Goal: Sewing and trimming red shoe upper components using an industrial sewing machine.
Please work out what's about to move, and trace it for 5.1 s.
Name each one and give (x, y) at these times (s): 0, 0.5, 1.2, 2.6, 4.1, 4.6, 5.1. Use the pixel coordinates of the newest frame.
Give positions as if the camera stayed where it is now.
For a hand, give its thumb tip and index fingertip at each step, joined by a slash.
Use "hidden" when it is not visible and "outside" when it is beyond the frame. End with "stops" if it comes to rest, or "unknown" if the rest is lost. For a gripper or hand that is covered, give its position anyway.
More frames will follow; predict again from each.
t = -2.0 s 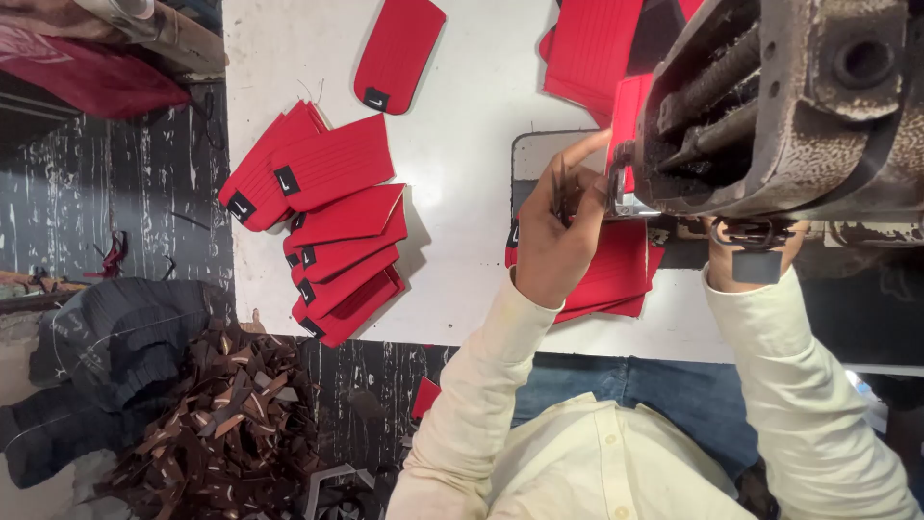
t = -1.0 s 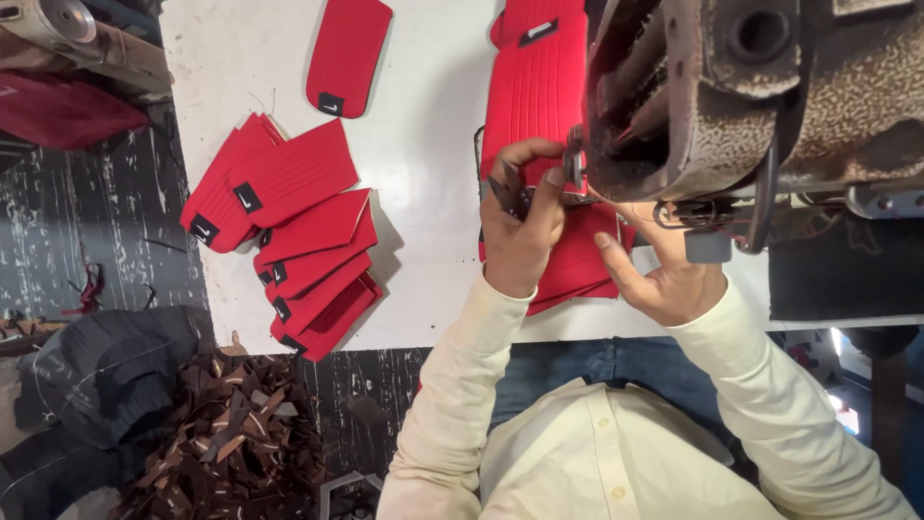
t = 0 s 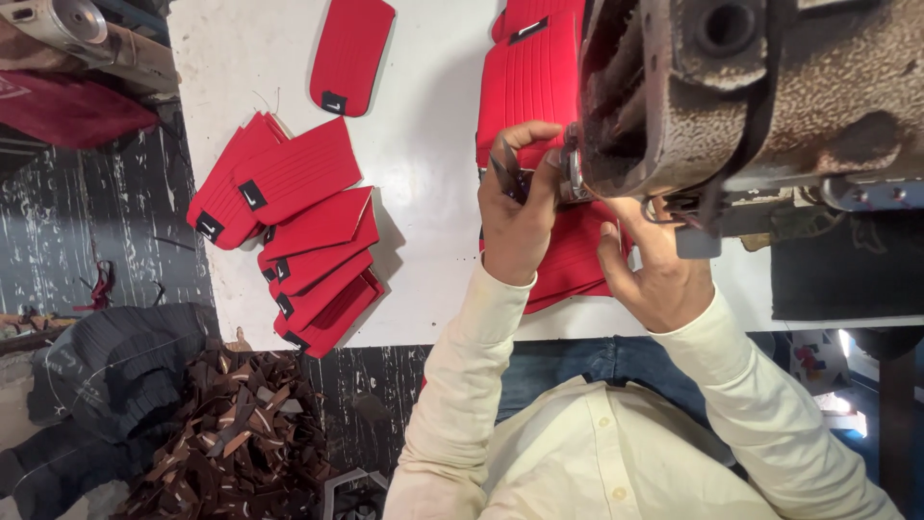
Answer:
red ribbed shoe tongue with black label: (530, 98) (537, 104) (507, 227) (510, 224) (525, 214) (511, 229) (502, 214)
purple-handled thread snips: (510, 175) (512, 167) (510, 296) (521, 292) (531, 266) (521, 297) (514, 278)
left hand: (555, 153)/(553, 131) (546, 140)/(558, 121) (555, 264)/(538, 231) (558, 261)/(540, 223) (551, 274)/(540, 242) (558, 269)/(539, 240) (552, 250)/(540, 235)
right hand: (613, 229)/(602, 188) (616, 232)/(602, 187) (603, 235)/(602, 187) (618, 223)/(616, 198) (589, 253)/(578, 235) (624, 237)/(624, 206) (623, 248)/(613, 214)

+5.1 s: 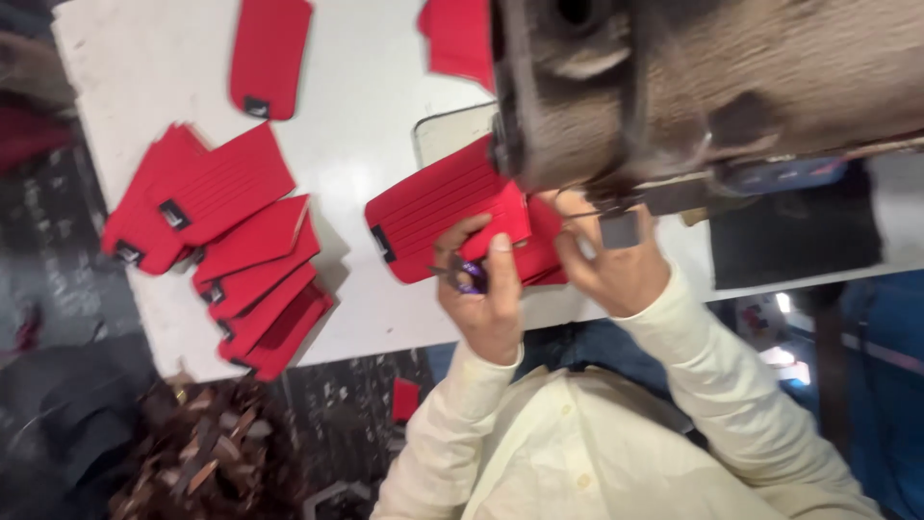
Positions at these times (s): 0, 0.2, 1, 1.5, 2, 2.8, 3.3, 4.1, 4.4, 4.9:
red ribbed shoe tongue with black label: (445, 211) (436, 203) (430, 164) (435, 163) (436, 162) (596, 211) (594, 212) (598, 191) (552, 191) (509, 183)
purple-handled thread snips: (465, 274) (458, 266) (448, 223) (454, 220) (455, 219) (491, 263) (474, 269) (473, 234) (473, 217) (454, 189)
left hand: (499, 241)/(485, 227) (496, 231)/(480, 214) (489, 191)/(476, 171) (492, 184)/(480, 165) (491, 182)/(479, 163) (516, 253)/(505, 201) (506, 259)/(499, 214) (504, 227)/(495, 189) (501, 207)/(490, 174) (492, 188)/(485, 149)
right hand: (570, 231)/(554, 197) (569, 237)/(553, 206) (570, 237)/(555, 204) (571, 236)/(543, 192) (569, 237)/(536, 188) (651, 233)/(672, 178) (641, 229)/(665, 197) (644, 189)/(666, 151) (655, 178)/(678, 151) (646, 122)/(644, 101)

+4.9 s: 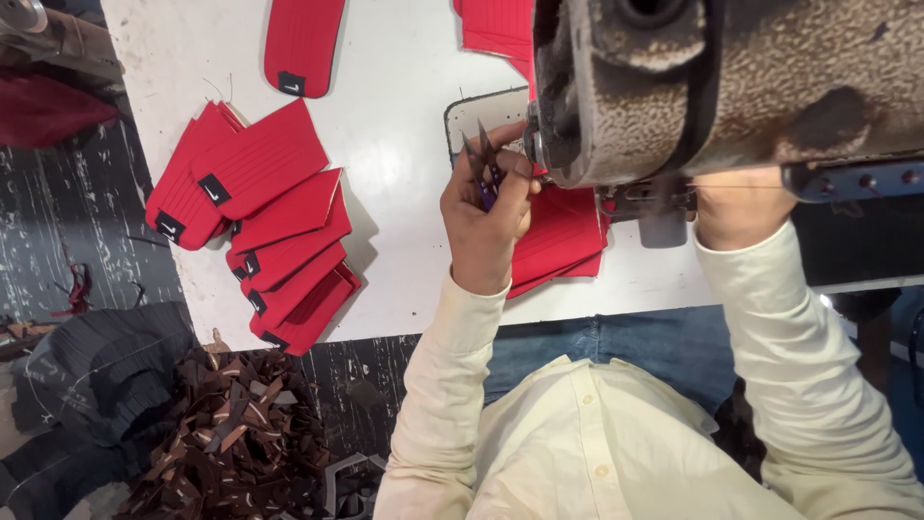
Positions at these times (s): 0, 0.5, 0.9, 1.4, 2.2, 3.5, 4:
red ribbed shoe tongue with black label: (543, 168) (528, 72) (495, 81) (503, 83) (488, 74) (487, 217) (482, 197)
purple-handled thread snips: (485, 170) (483, 167) (473, 166) (465, 166) (469, 164) (500, 286) (500, 259)
left hand: (524, 171)/(520, 130) (523, 154)/(513, 120) (518, 137)/(498, 104) (508, 153)/(505, 138) (511, 142)/(506, 131) (529, 256)/(523, 223) (535, 231)/(522, 200)
right hand: (694, 109)/(695, 86) (662, 145)/(672, 120) (602, 192)/(614, 172) (580, 232)/(576, 182) (603, 220)/(568, 160) (558, 240)/(553, 232) (568, 211)/(566, 206)

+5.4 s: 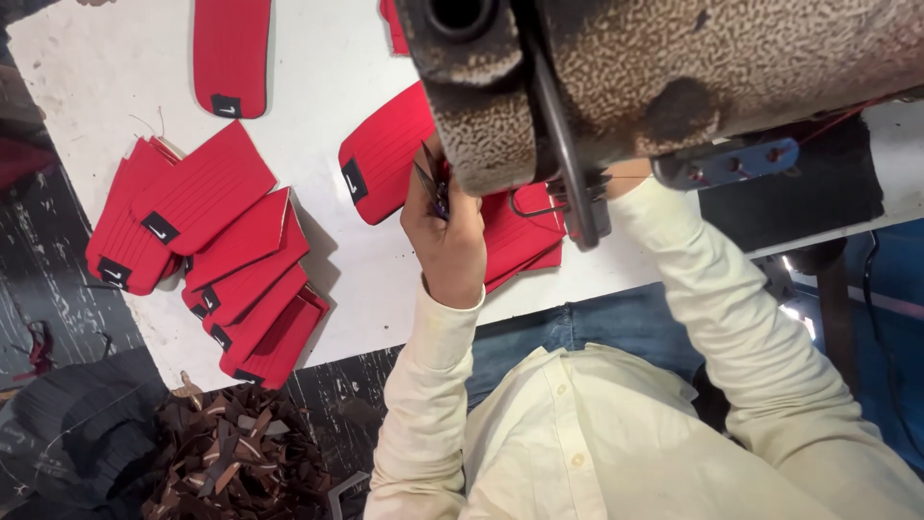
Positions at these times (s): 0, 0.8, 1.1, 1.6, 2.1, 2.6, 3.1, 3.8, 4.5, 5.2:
red ribbed shoe tongue with black label: (404, 147) (396, 147) (399, 140) (385, 121) (379, 70) (383, 134) stops
red ribbed shoe tongue with black label: (508, 231) (508, 231) (508, 231) (508, 231) (508, 231) (499, 230) (485, 254) (477, 259) (403, 197) (393, 180)
purple-handled thread snips: (436, 188) (431, 189) (431, 183) (412, 178) (400, 112) (410, 232) (491, 340) (501, 324) (433, 251) (421, 228)
left hand: (463, 169)/(459, 130) (461, 162)/(458, 125) (461, 158)/(458, 120) (445, 159)/(444, 124) (419, 89)/(423, 67) (425, 212)/(403, 177) (501, 305)/(485, 282) (518, 307)/(476, 268) (470, 203)/(455, 179) (464, 190)/(456, 170)
right hand: (619, 200)/(628, 183) (616, 206)/(630, 190) (619, 208)/(635, 191) (628, 211)/(648, 194) (570, 206)/(603, 180) (524, 240)/(550, 181) (521, 245)/(538, 202) (543, 233)/(555, 209) (541, 220)/(538, 186) (542, 222)/(505, 179)

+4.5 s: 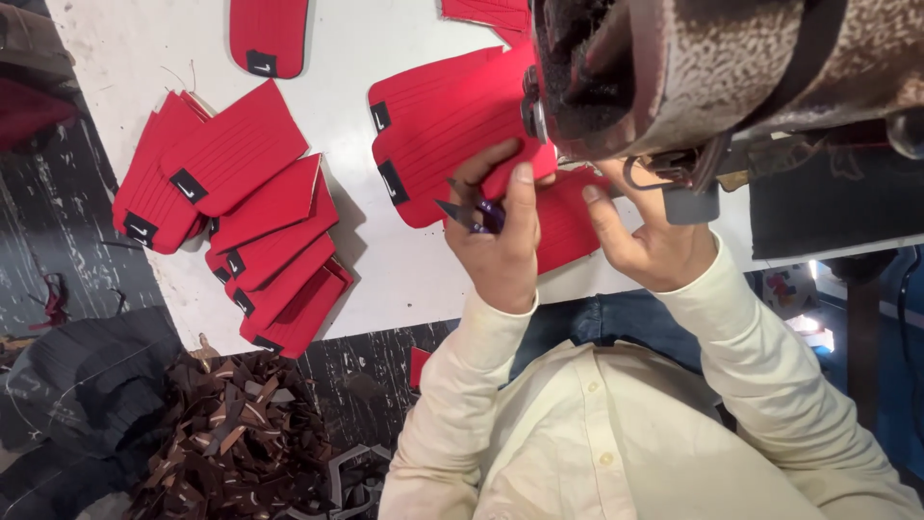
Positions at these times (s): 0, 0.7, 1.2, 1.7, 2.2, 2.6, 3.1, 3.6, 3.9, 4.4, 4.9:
red ribbed shoe tongue with black label: (459, 150) (453, 130) (456, 115) (455, 104) (495, 88) (474, 139) (478, 157) (466, 156) (482, 181) (490, 180) (494, 171)
purple-handled thread snips: (476, 215) (466, 190) (464, 179) (463, 164) (464, 119) (466, 73) (481, 75) (433, 91) (413, 132) (415, 139) (416, 126)
left hand: (521, 167)/(506, 142) (516, 153)/(508, 132) (514, 139)/(503, 122) (512, 122)/(504, 106) (472, 152)/(486, 119) (497, 75)/(497, 33) (520, 66)/(517, 51) (503, 95)/(467, 54) (491, 122)/(464, 118) (487, 116)/(463, 116) (484, 98)/(461, 104)
right hand: (592, 192)/(595, 154) (595, 193)/(564, 142) (604, 177)/(600, 151) (602, 147)/(594, 131) (593, 137)/(584, 119) (579, 115)/(566, 91) (575, 130)/(560, 93) (588, 170)/(575, 169) (526, 244)/(523, 231) (534, 236)/(529, 227) (539, 225)/(532, 209)

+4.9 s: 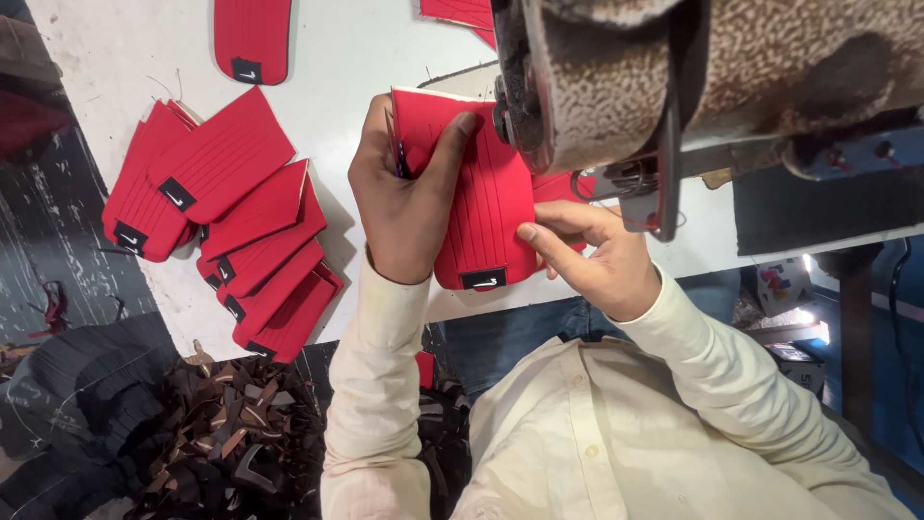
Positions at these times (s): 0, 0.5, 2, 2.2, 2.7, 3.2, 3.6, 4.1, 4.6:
red ribbed shoe tongue with black label: (474, 194) (580, 194) (554, 174) (521, 166) (487, 64) (484, 52) (481, 52) (481, 51) (454, 80)
purple-handled thread snips: (397, 147) (458, 189) (480, 227) (477, 198) (468, 157) (471, 154) (470, 155) (461, 154) (442, 163)
left hand: (463, 119)/(441, 125) (516, 177)/(500, 127) (511, 203)/(488, 160) (506, 179)/(488, 141) (495, 158)/(489, 111) (493, 150)/(484, 102) (493, 151)/(482, 100) (485, 136)/(472, 94) (491, 145)/(476, 120)
right hand: (525, 239)/(518, 222) (667, 165)/(706, 95) (607, 149)/(604, 142) (605, 138)/(615, 89) (686, 106)/(631, 89) (650, 168)/(619, 143) (649, 237)/(639, 213) (581, 205)/(587, 178) (552, 193)/(559, 169)

